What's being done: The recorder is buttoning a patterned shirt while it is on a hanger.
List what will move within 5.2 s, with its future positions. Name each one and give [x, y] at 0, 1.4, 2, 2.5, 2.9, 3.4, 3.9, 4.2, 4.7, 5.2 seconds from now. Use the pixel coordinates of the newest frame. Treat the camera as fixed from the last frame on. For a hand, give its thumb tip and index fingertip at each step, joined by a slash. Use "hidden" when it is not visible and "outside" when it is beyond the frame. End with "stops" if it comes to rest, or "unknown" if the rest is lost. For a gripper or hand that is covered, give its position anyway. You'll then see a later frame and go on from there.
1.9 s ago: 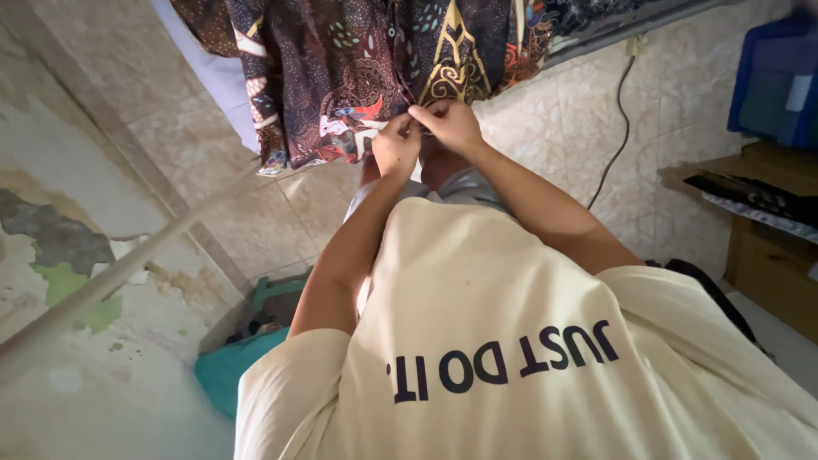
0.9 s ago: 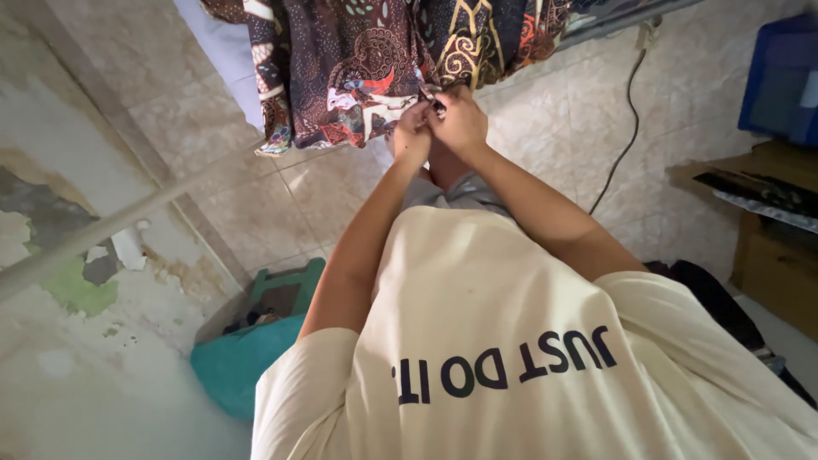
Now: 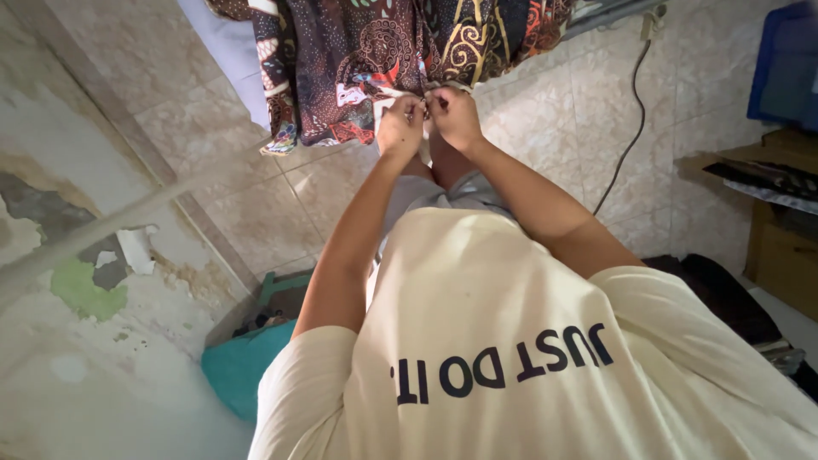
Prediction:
left hand: [420, 106]/[418, 103] [421, 107]/[423, 103] [423, 105]/[429, 105] [407, 119]/[412, 102] [413, 117]/[414, 108] [442, 141]/[438, 127] [436, 139]/[438, 130] [430, 140]/[431, 131] [436, 142]/[435, 130] [430, 138]/[431, 132]
right hand: [428, 97]/[430, 94] [432, 105]/[432, 101] [436, 100]/[433, 100] [433, 112]/[436, 96] [432, 108]/[437, 94] [440, 129]/[446, 117] [443, 129]/[457, 124] [442, 132]/[454, 129] [447, 130]/[446, 129] [445, 135]/[441, 131]

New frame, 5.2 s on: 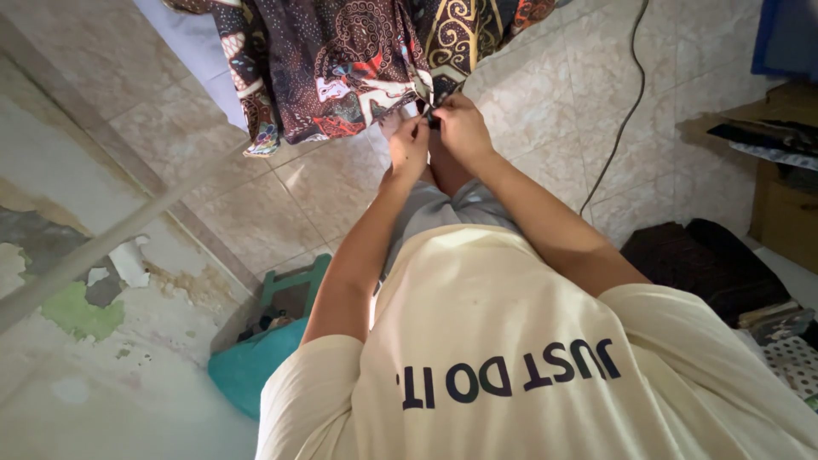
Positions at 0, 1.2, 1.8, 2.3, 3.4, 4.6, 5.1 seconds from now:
dark patterned batik shirt: [386, 47] [385, 50] [383, 52] [384, 51] [388, 54] [369, 71] [373, 63]
left hand: [424, 123]/[424, 116] [418, 125]/[412, 121] [416, 129]/[413, 125] [419, 128]/[420, 128] [433, 151]/[433, 121] [415, 102]/[399, 99] [404, 105]/[402, 109]
right hand: [440, 120]/[435, 115] [425, 115]/[424, 122] [434, 121]/[427, 129] [424, 132]/[429, 126] [437, 114]/[431, 107] stops

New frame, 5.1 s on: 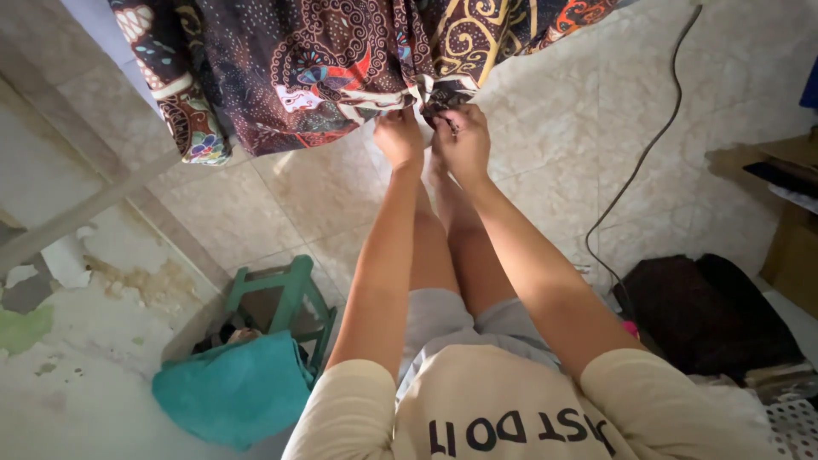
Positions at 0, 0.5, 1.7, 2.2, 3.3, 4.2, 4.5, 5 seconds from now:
dark patterned batik shirt: [373, 49] [372, 55] [374, 74] [376, 47] [364, 70] [363, 76] [363, 92] [376, 105]
left hand: [407, 104]/[404, 109] [424, 151]/[418, 151] [427, 160]/[430, 160] [405, 126]/[401, 98] [409, 105]/[398, 95] [408, 128]/[401, 126] [420, 169]/[421, 169] [430, 181]/[432, 180]
right hand: [440, 121]/[442, 114] [438, 141]/[442, 137] [444, 162]/[444, 159] [437, 124]/[431, 92] [450, 124]/[449, 121] [445, 141]/[444, 142] [439, 171]/[435, 173] [448, 177]/[445, 184]

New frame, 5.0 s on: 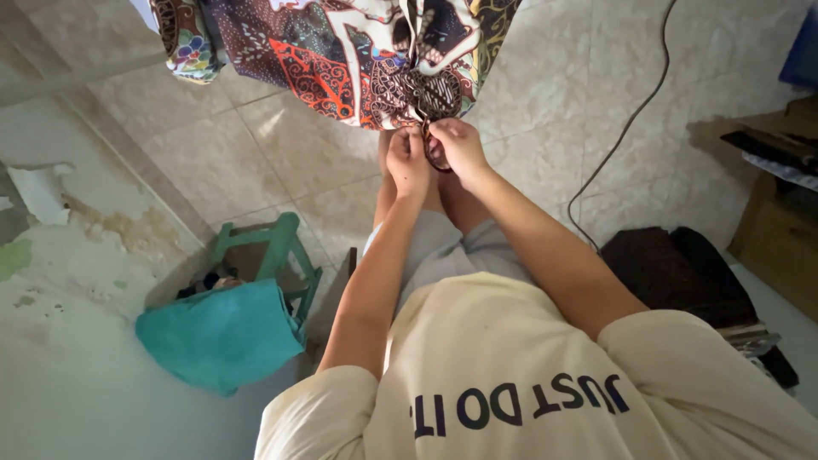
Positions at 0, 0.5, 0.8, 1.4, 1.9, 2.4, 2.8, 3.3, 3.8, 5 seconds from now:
dark patterned batik shirt: [364, 46] [368, 60] [370, 67] [374, 71] [373, 74] [372, 76] [374, 74] [370, 74] [370, 74] [364, 38]
left hand: [416, 129]/[418, 129] [414, 138]/[421, 138] [417, 142]/[421, 141] [425, 163]/[430, 160] [425, 160]/[425, 156] [431, 159]/[431, 155] [428, 156]/[431, 156] [429, 155]/[428, 157] [428, 159]/[426, 155] [419, 146]/[417, 140]
right hand: [434, 124]/[431, 131] [433, 138]/[436, 136] [430, 148]/[433, 144] [445, 151]/[438, 151] [448, 149]/[440, 147] [448, 147]/[444, 145] [443, 150]/[438, 146] [440, 152]/[437, 150] [435, 153]/[438, 149] [435, 140]/[435, 139]

